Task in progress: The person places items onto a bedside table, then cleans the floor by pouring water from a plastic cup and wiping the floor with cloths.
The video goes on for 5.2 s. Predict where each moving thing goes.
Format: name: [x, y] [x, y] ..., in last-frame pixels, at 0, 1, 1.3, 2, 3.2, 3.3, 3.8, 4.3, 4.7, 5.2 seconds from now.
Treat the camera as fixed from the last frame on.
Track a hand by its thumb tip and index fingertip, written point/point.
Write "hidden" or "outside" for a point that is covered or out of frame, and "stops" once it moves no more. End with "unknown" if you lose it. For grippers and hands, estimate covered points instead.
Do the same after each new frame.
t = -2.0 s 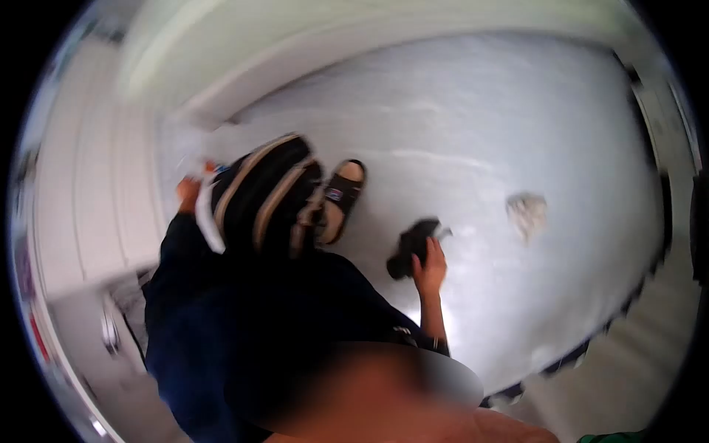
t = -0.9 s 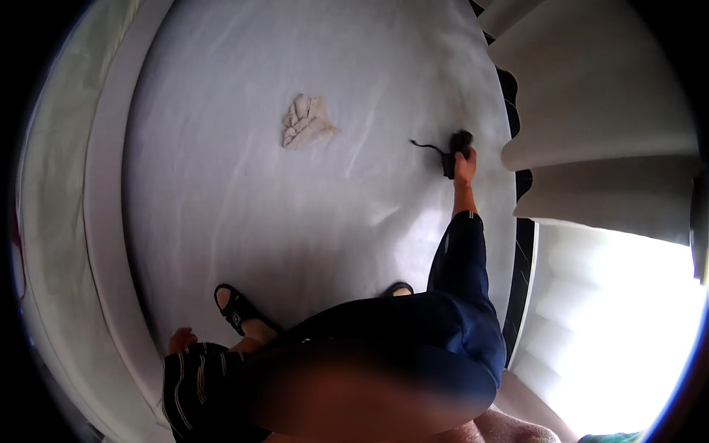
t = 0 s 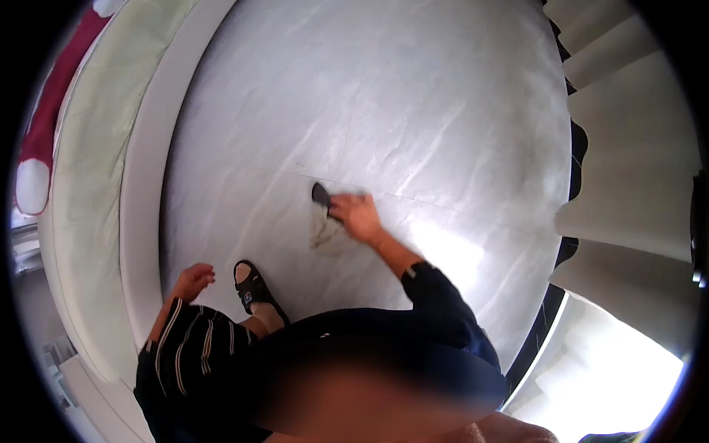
black cloth: [325, 199] [317, 94] [279, 208] [444, 202] [378, 204] [378, 204] [376, 208] [376, 207] [377, 204] [303, 238]
beige cloth: [328, 230] [328, 230] [328, 230] [310, 281] [309, 241] [293, 236] [186, 184] [259, 244] [321, 191] [237, 230]
left hand: [210, 278]/[211, 270] [205, 299]/[207, 292] [212, 277]/[213, 268] [329, 306]/[340, 299] [324, 264]/[334, 255] [313, 246]/[320, 236] [204, 191]/[204, 175] [275, 243]/[284, 235] [328, 216]/[342, 215] [244, 226]/[254, 213]
right hand: [347, 217]/[333, 211] [331, 99]/[316, 90] [296, 205]/[283, 206] [451, 211]/[452, 193] [388, 219]/[386, 197] [388, 220]/[386, 198] [385, 220]/[384, 199] [385, 221]/[384, 200] [388, 220]/[385, 199] [317, 229]/[303, 218]

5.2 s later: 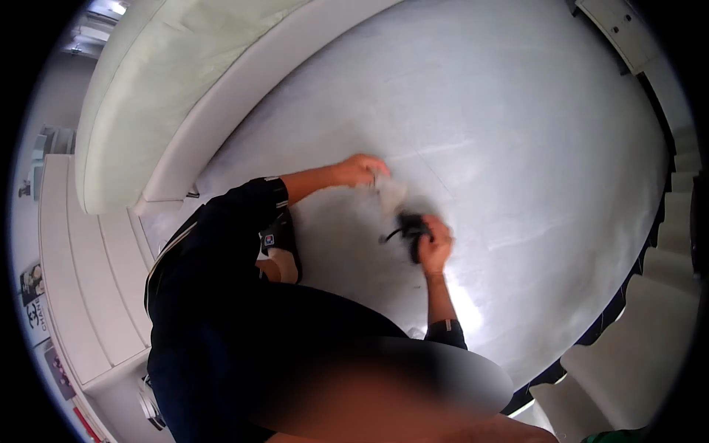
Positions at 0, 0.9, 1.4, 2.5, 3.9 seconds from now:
black cloth: [413, 233] [458, 177] [455, 180] [419, 280] [421, 278]
beige cloth: [389, 193] hidden hidden [375, 137] [307, 82]
left hand: [369, 182]/[386, 179] [355, 27]/[355, 23] [245, 123]/[248, 115] [360, 151]/[376, 147] [297, 95]/[298, 86]
right hand: [430, 234]/[427, 218] [451, 190]/[464, 182] [448, 192]/[464, 182] [411, 289]/[431, 281] [412, 288]/[433, 282]

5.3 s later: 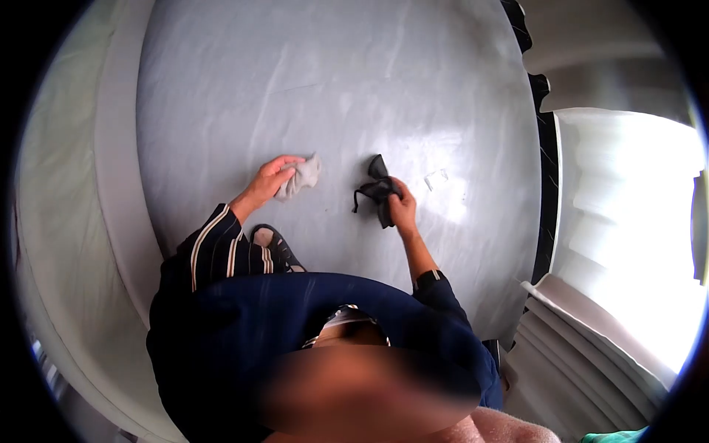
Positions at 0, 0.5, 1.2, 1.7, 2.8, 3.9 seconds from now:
black cloth: [379, 190] [402, 196] [478, 209] [481, 209] [525, 242] [506, 289]
beige cloth: [299, 176] [305, 152] [239, 79] [436, 166] [413, 197] [414, 240]
left hand: [293, 172]/[303, 164] [291, 162]/[293, 138] [237, 91]/[230, 80] [418, 171]/[434, 165] [392, 209]/[408, 193] [401, 246]/[408, 235]
right hand: [391, 196]/[390, 179] [412, 201]/[414, 186] [468, 222]/[481, 214] [468, 222]/[482, 213] [527, 247]/[534, 243] [517, 282]/[523, 281]

